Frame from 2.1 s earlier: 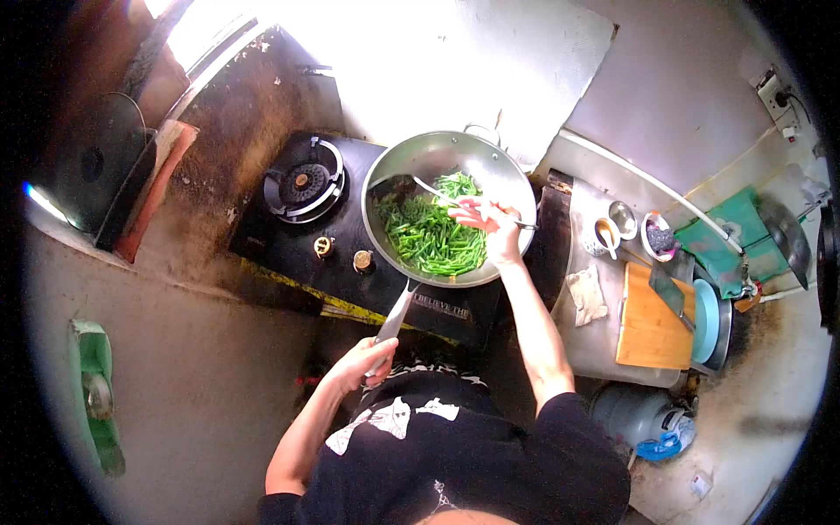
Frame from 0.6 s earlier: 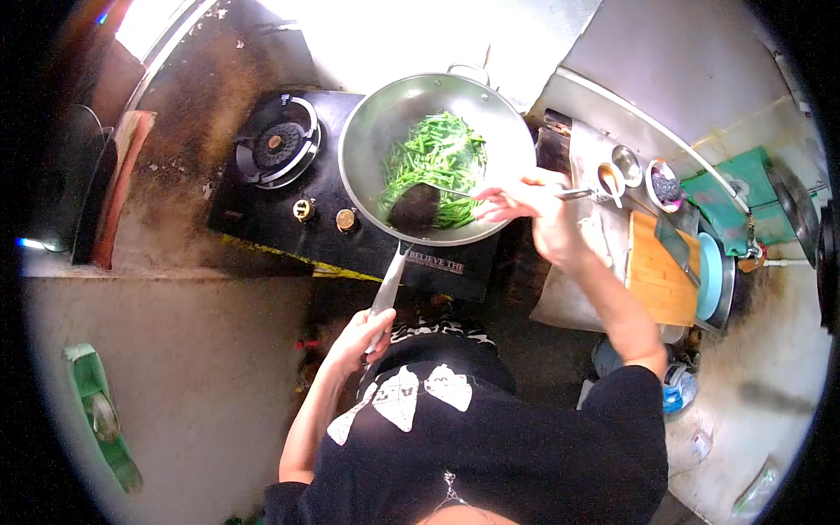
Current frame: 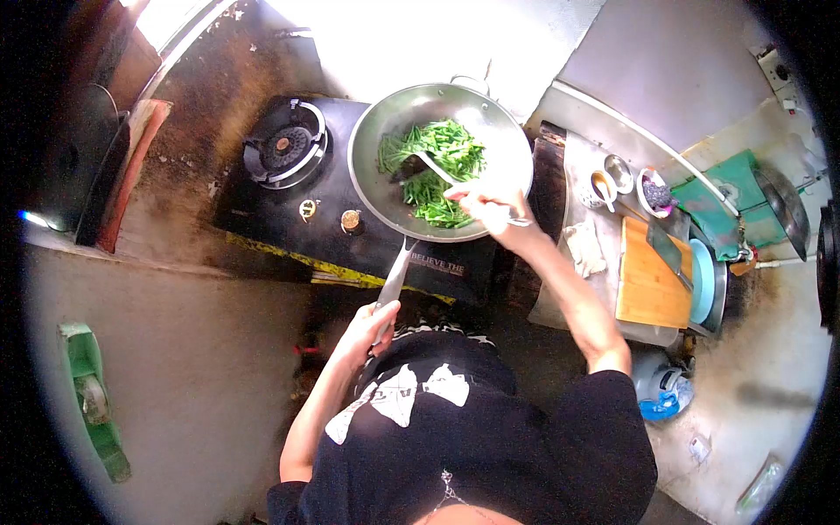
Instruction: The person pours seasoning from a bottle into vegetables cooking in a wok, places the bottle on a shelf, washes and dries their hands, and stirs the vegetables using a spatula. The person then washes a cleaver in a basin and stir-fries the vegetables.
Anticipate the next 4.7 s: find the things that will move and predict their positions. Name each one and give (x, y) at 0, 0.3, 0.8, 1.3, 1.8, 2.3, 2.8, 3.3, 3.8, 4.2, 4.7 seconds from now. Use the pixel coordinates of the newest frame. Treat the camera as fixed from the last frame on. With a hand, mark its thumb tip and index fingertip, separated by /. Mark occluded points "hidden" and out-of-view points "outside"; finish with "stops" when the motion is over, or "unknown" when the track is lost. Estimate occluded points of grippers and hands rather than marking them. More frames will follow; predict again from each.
metal spatula: (446, 177) (487, 214) (467, 172) (488, 181) (505, 133) (489, 154) (457, 199) (456, 232) (465, 163) (475, 234) (460, 182)
right hand: (466, 199)/(456, 196) (505, 226)/(496, 224) (491, 192)/(481, 188) (496, 213)/(494, 208) (499, 88)/(499, 105) (511, 151)/(507, 164) (464, 234)/(465, 228) (471, 285)/(480, 287) (469, 188)/(465, 177) (497, 275)/(504, 282) (468, 212)/(465, 209)

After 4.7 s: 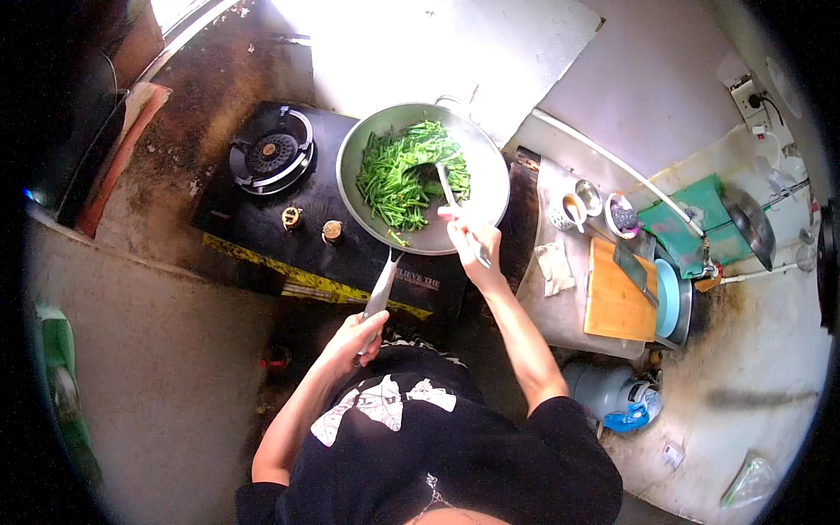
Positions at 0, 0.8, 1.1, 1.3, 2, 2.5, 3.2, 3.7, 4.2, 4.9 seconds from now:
metal spatula: (449, 197) (400, 174) (458, 216) (458, 233) (458, 203) (437, 218) (477, 138) (462, 127) (459, 212) (441, 225)
right hand: (455, 225)/(452, 222) (413, 199)/(404, 195) (472, 241)/(471, 246) (475, 264)/(478, 266) (459, 229)/(456, 223) (439, 261)/(446, 258) (471, 130)/(471, 136) (471, 135)/(462, 132) (477, 248)/(484, 253) (450, 261)/(449, 257)

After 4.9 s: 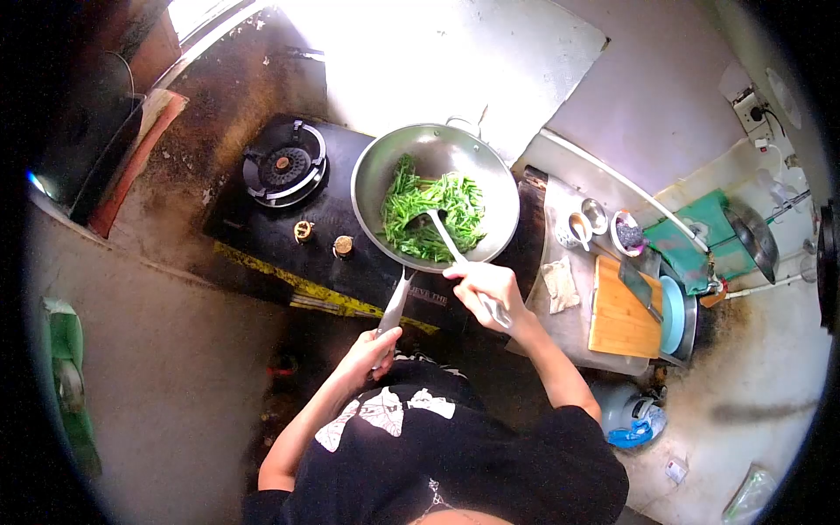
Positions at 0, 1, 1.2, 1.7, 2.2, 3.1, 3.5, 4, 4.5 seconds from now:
metal spatula: (450, 244) (465, 170) (430, 212) (482, 172) (490, 249) (485, 241) (488, 232) (463, 221) (511, 245)
right hand: (458, 279)/(458, 275) (461, 195)/(456, 186) (439, 239)/(434, 233) (468, 196)/(465, 184) (497, 280)/(498, 275) (489, 276)/(493, 272) (498, 252)/(497, 258) (464, 257)/(468, 260) (527, 262)/(525, 267)

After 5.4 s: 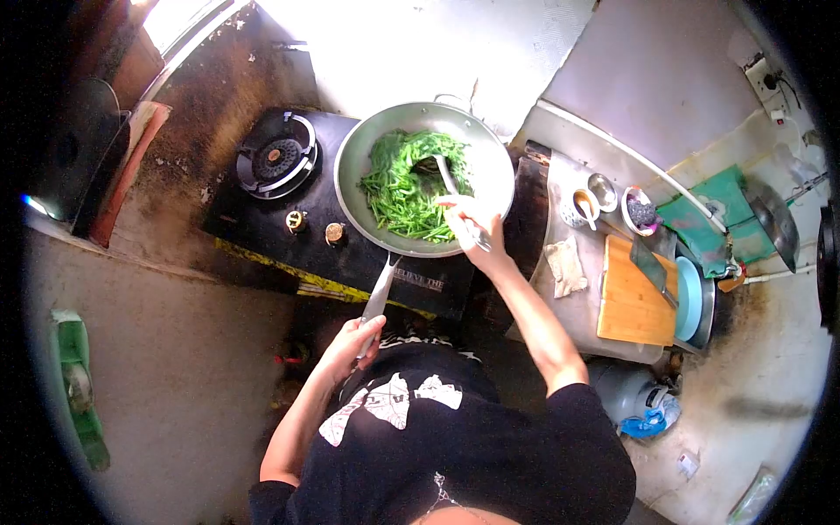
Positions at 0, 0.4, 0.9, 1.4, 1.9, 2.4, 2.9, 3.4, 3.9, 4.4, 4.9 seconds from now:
metal spatula: (450, 188) (447, 238) (423, 228) (431, 164) (447, 171) (450, 182) (462, 186) (461, 192) (439, 175) (421, 128) (411, 152)
right hand: (449, 220)/(448, 219) (458, 271)/(464, 273) (434, 266)/(437, 263) (431, 195)/(426, 187) (442, 204)/(443, 207) (448, 221)/(446, 216) (462, 215)/(460, 210) (462, 222)/(460, 216) (433, 199)/(436, 203) (431, 142)/(426, 138) (431, 160)/(421, 161)

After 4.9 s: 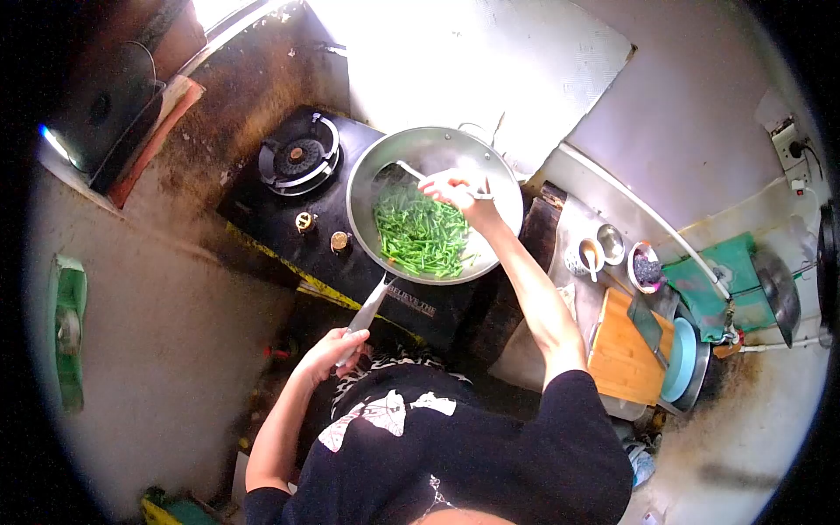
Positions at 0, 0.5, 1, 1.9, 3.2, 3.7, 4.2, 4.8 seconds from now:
metal spatula: (423, 179) (482, 230) (440, 231) (400, 221) hidden hidden hidden hidden
left hand: (366, 332)/(356, 351) (367, 332)/(355, 350) (366, 331)/(355, 347) (361, 328)/(350, 345) (556, 494)/(542, 497) (573, 523)/(567, 524) outside outside
right hand: (440, 190)/(431, 190) (491, 267)/(495, 272) (448, 248)/(439, 244) (398, 242)/(396, 233) (504, 519)/(504, 514) outside outside outside

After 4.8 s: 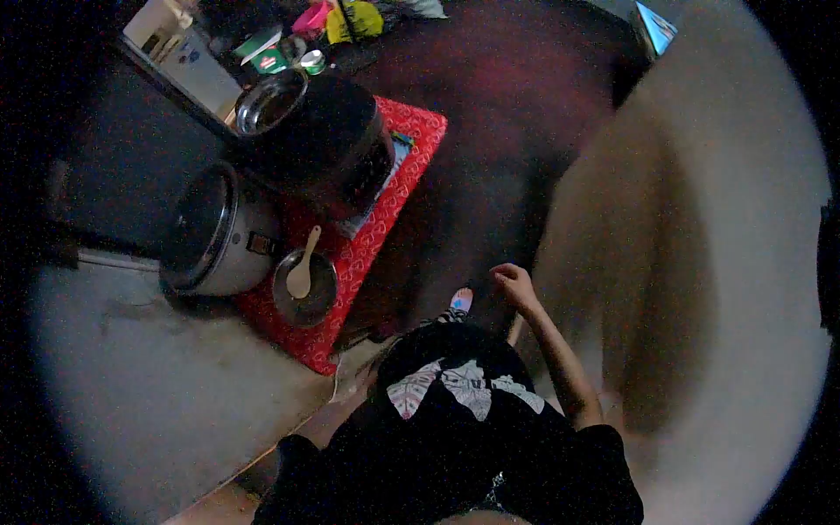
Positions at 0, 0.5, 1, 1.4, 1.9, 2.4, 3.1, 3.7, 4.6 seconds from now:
left hand: (388, 355)/(393, 363) (409, 317)/(417, 319) (476, 301)/(482, 300) (477, 307)/(482, 305) (457, 330)/(461, 326) (481, 324)/(486, 326) (471, 437)/(480, 431) (360, 497)/(366, 492) (262, 498)/(263, 495)
right hand: (493, 273)/(491, 268) (458, 178)/(454, 179) (458, 157)/(454, 163) (457, 173)/(456, 176) (472, 204)/(468, 207) (458, 250)/(463, 247) (444, 404)/(445, 396) (311, 471)/(314, 469) (156, 458)/(152, 456)

